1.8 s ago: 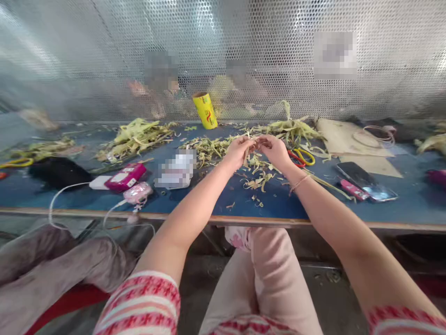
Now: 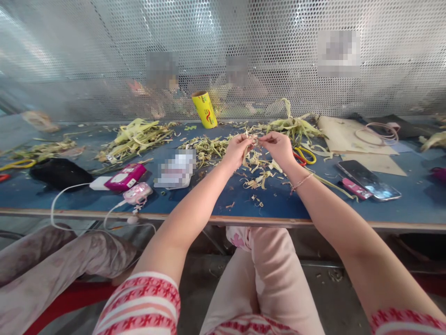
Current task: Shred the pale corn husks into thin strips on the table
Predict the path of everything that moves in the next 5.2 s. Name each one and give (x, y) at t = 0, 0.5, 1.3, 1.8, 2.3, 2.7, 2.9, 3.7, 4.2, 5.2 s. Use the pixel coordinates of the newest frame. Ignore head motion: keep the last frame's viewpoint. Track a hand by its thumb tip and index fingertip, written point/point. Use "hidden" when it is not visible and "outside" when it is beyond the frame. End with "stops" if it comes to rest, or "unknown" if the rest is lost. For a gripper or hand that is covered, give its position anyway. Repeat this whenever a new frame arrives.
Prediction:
small pale corn husk piece: (249, 139) (249, 139) (250, 140) (251, 141) (247, 141) (249, 139) (249, 139) (253, 139) (256, 140) (259, 142)
left hand: (254, 139)/(247, 143) (252, 139)/(246, 143) (254, 139)/(245, 144) (255, 138)/(247, 145) (249, 136)/(243, 140) (251, 137)/(243, 142) (254, 138)/(245, 144) (257, 143)/(250, 145) (259, 143)/(252, 146) (260, 147)/(253, 147)
right hand: (259, 142)/(260, 141) (259, 142)/(258, 142) (259, 145)/(254, 139) (257, 144)/(254, 145) (278, 122)/(276, 120) (261, 143)/(256, 136) (257, 141)/(256, 141) (255, 140)/(258, 135) (259, 137)/(259, 139) (262, 139)/(262, 139)

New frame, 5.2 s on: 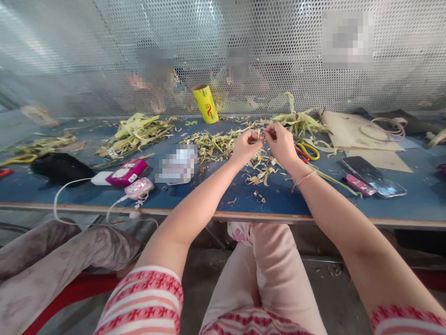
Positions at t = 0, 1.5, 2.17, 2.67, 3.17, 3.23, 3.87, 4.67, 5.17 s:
left hand: (262, 142)/(256, 142) (263, 142)/(256, 142) (260, 139)/(254, 140) (261, 142)/(256, 141) (259, 135)/(251, 140) (259, 134)/(251, 140) (264, 132)/(260, 137) (259, 134)/(258, 137) (260, 133)/(259, 135)
right hand: (264, 134)/(264, 134) (268, 139)/(260, 135) (264, 129)/(264, 132) (262, 130)/(262, 130) (262, 130)/(258, 129) (261, 131)/(257, 130) (263, 131)/(260, 128) (262, 135)/(259, 125) (263, 135)/(257, 129)

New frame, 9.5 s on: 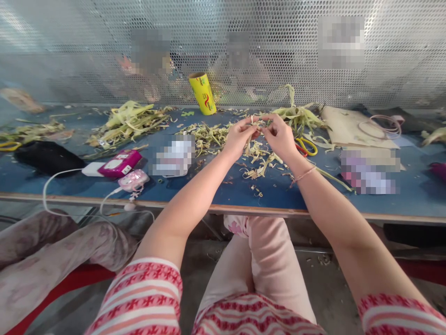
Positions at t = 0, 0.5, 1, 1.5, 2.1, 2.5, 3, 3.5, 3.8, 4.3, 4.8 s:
right hand: (261, 129)/(260, 122) (262, 125)/(262, 127) (262, 130)/(258, 130) (257, 130)/(259, 127) (255, 131)/(257, 128) (256, 133)/(253, 130) (251, 138)/(251, 125) (253, 134)/(255, 124) (252, 132)/(256, 132) (254, 133)/(260, 135) (253, 133)/(259, 135)

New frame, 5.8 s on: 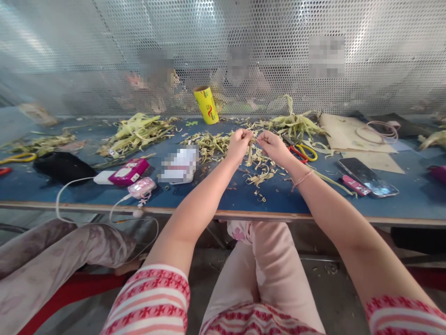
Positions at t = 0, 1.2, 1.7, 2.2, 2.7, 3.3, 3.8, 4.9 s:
small pale corn husk piece: (253, 140) (259, 138) (263, 142) (260, 139) (258, 138) (256, 137) (258, 134) (261, 137)
left hand: (252, 132)/(251, 136) (259, 141)/(256, 142) (261, 140)/(260, 141) (258, 137)/(258, 141) (257, 135)/(256, 140) (255, 129)/(253, 137) (258, 136)/(256, 135) (261, 143)/(261, 142)

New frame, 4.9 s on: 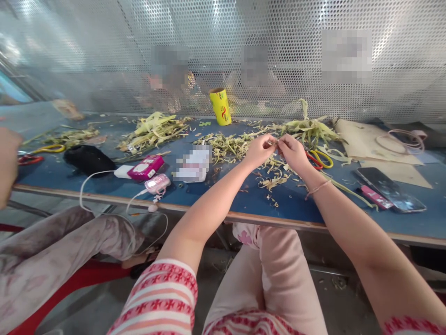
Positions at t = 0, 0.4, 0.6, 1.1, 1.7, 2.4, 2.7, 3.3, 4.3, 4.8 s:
left hand: (275, 146)/(276, 145) (273, 148)/(274, 146) (271, 150)/(272, 148) (274, 145)/(272, 146) (265, 136)/(265, 141) (267, 135)/(265, 139) (273, 141)/(267, 135) (271, 143)/(269, 138) stops
right hand: (276, 141)/(279, 147) (275, 143)/(277, 148) (274, 145)/(275, 150) (275, 144)/(276, 148) (268, 145)/(273, 148) (270, 143)/(276, 146) (273, 139)/(278, 144) (276, 142)/(276, 140) (277, 148)/(275, 149) (277, 147)/(274, 148)

